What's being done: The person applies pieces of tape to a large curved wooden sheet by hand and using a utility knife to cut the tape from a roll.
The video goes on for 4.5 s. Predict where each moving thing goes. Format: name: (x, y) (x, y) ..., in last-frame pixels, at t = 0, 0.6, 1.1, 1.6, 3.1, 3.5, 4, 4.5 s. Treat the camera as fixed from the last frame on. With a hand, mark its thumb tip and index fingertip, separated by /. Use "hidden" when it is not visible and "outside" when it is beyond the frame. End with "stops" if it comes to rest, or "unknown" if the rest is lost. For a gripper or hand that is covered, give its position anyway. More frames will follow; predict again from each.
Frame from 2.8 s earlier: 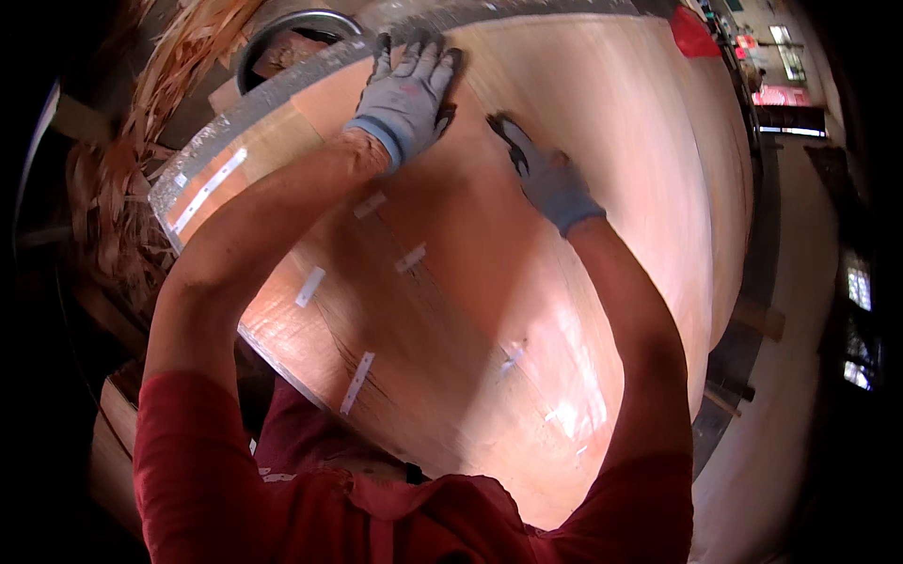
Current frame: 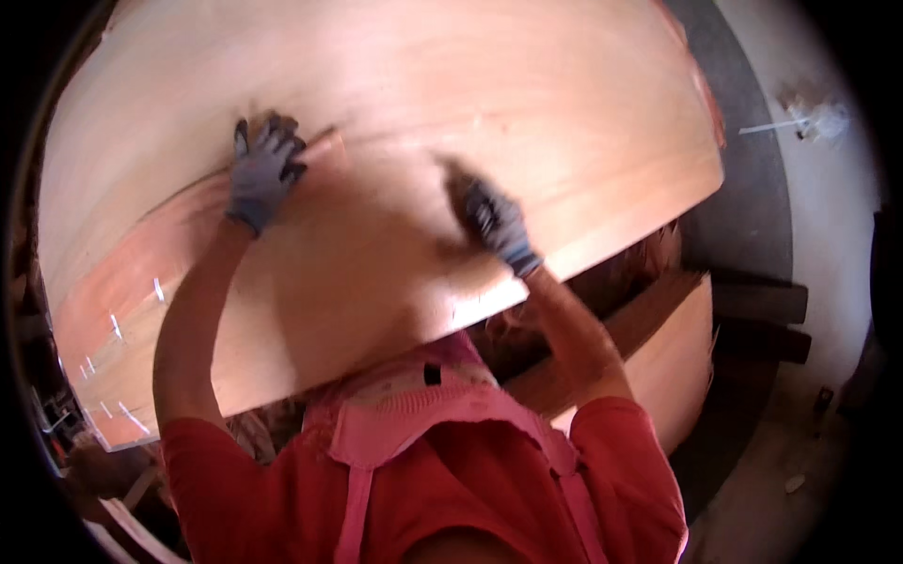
black utility knife: (476, 206) (413, 268) (346, 254) (357, 248) stops
thin veneer offcut strip: (247, 171) (160, 359) (244, 458) hidden hidden hidden hidden hidden
short white tape strip: hidden hidden hidden hidden (343, 211) (297, 213) (295, 210) (152, 239)
left hand: (294, 168)/(292, 143) (231, 384)/(231, 379) (296, 461)/(290, 448) (305, 460)/(300, 442) (344, 192)/(350, 204) (314, 194)/(313, 208) (311, 182)/(315, 198) (165, 228)/(173, 230)
right hand: (474, 202)/(476, 176) (405, 279)/(402, 261) (357, 253)/(340, 234) (390, 234)/(367, 215) (385, 202)/(358, 176) (382, 203)/(356, 187) (331, 195)/(309, 169) (313, 187)/(281, 172)

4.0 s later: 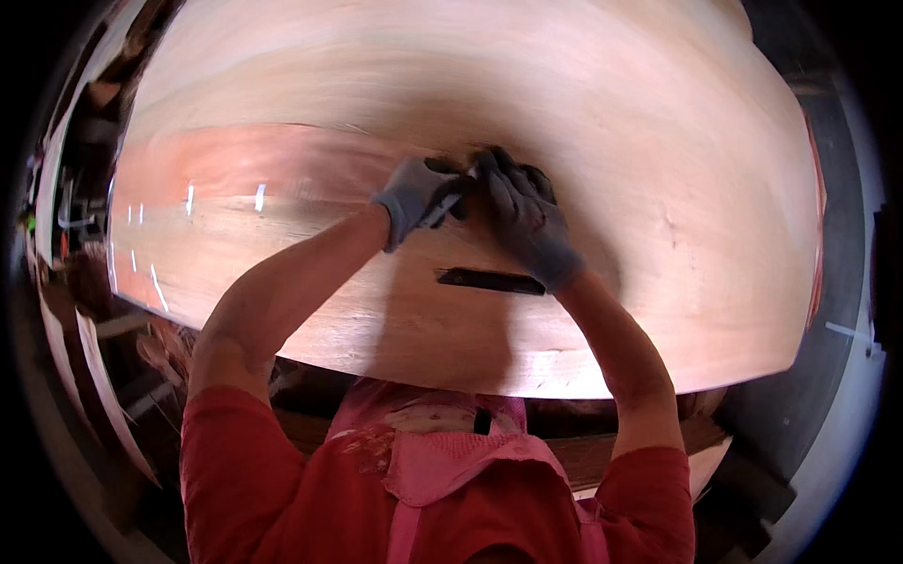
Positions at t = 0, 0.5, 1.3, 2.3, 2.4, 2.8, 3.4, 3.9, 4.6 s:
black utility knife: (490, 281) (490, 281) (490, 281) (490, 281) (490, 281) (490, 281) (525, 266) (342, 236) (113, 205)
short white tape strip: (447, 202) (273, 130) (270, 178) (188, 121) (183, 123) (161, 132) (161, 132) hidden hidden
left hand: (475, 180)/(470, 197) (293, 126)/(300, 133) (291, 137)/(293, 149) (197, 115)/(204, 120) (192, 121)/(199, 127) (147, 226)/(139, 203) (146, 237)/(135, 216) (149, 231)/(135, 212) (198, 429)/(197, 423)
right hand: (489, 207)/(483, 168) (479, 190)/(455, 154) (318, 141)/(297, 132) (202, 127)/(183, 113) (206, 131)/(188, 123) (206, 116)/(191, 101) (545, 290)/(543, 257) (390, 247)/(394, 209) (125, 197)/(125, 184)

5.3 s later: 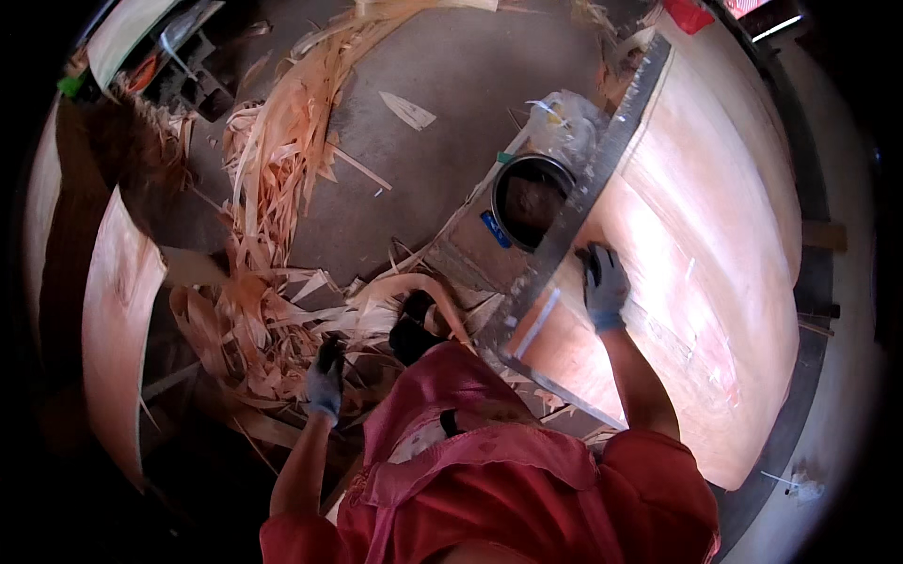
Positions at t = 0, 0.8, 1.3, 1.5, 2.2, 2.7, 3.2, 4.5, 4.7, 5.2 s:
black utility knife: (590, 261) (600, 255) (602, 239) (598, 242) (582, 221) (475, 131) (444, 110) (485, 130) (515, 109) (452, 131)
long white perforated tape strip: (543, 109) (543, 109) (543, 109) (543, 109) (543, 109) (511, 113) (496, 96) (558, 107) (606, 97) (565, 116)
clear plastic bag with tape roll: (567, 130) (567, 130) (567, 130) (567, 130) (567, 130) (567, 130) (567, 130) (534, 143) (538, 152) (548, 148)
left hand: (335, 357)/(331, 341) (339, 203)/(344, 202) (249, 172)/(254, 174) (303, 130)/(309, 134) (518, 125)/(536, 120) (468, 80)/(475, 86) (499, 71)/(504, 79) (544, 124)/(525, 132) (550, 136)/(543, 144) (573, 106)/(562, 112)
right hand: (589, 263)/(592, 246) (596, 271)/(602, 257) (605, 250)/(612, 238) (603, 260)/(614, 248) (577, 228)/(599, 224) (485, 119)/(485, 120) (454, 91)/(454, 92) (515, 95)/(508, 100) (567, 64)/(551, 80) (501, 83)/(499, 101)

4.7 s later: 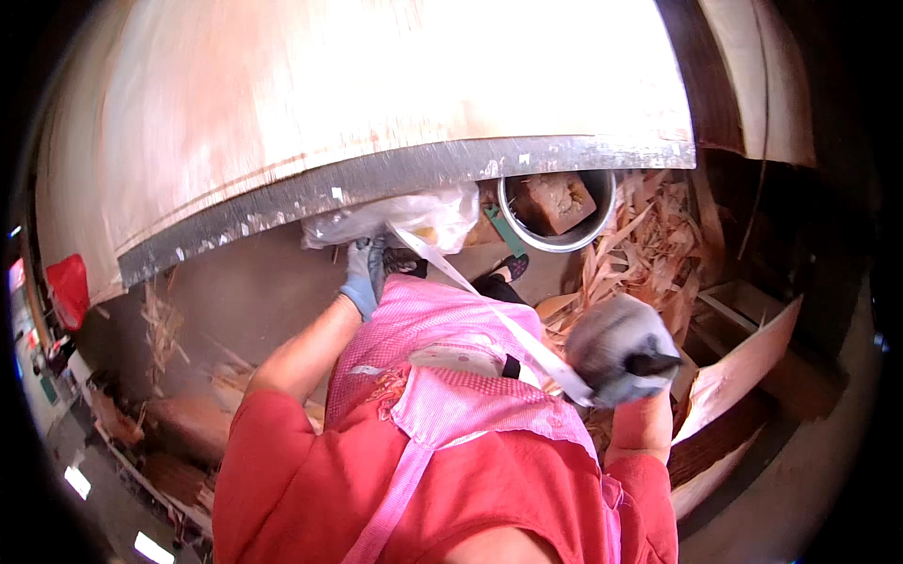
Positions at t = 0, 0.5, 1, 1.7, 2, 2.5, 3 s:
black utility knife: (650, 364) (680, 371) (668, 386) (672, 388) (668, 374) (659, 336) (541, 314)
long white perforated tape strip: (505, 319) (589, 320) (591, 321) (589, 324) (599, 325) (586, 284) (527, 308)
clear plastic bag with tape roll: (395, 219) (425, 229) (424, 233) (427, 231) (464, 239) stops
left hand: (373, 230)/(388, 225) (359, 263)/(367, 259) (355, 242)/(349, 218) (374, 237)/(379, 212) (472, 297)/(489, 220) (505, 294)/(499, 291) (508, 300)/(503, 292)
right hand: (610, 408)/(590, 380) (632, 393)/(624, 370) (633, 391)/(627, 376) (644, 399)/(639, 383) (643, 387)/(632, 376) (647, 343)/(649, 329) (533, 319)/(533, 302)

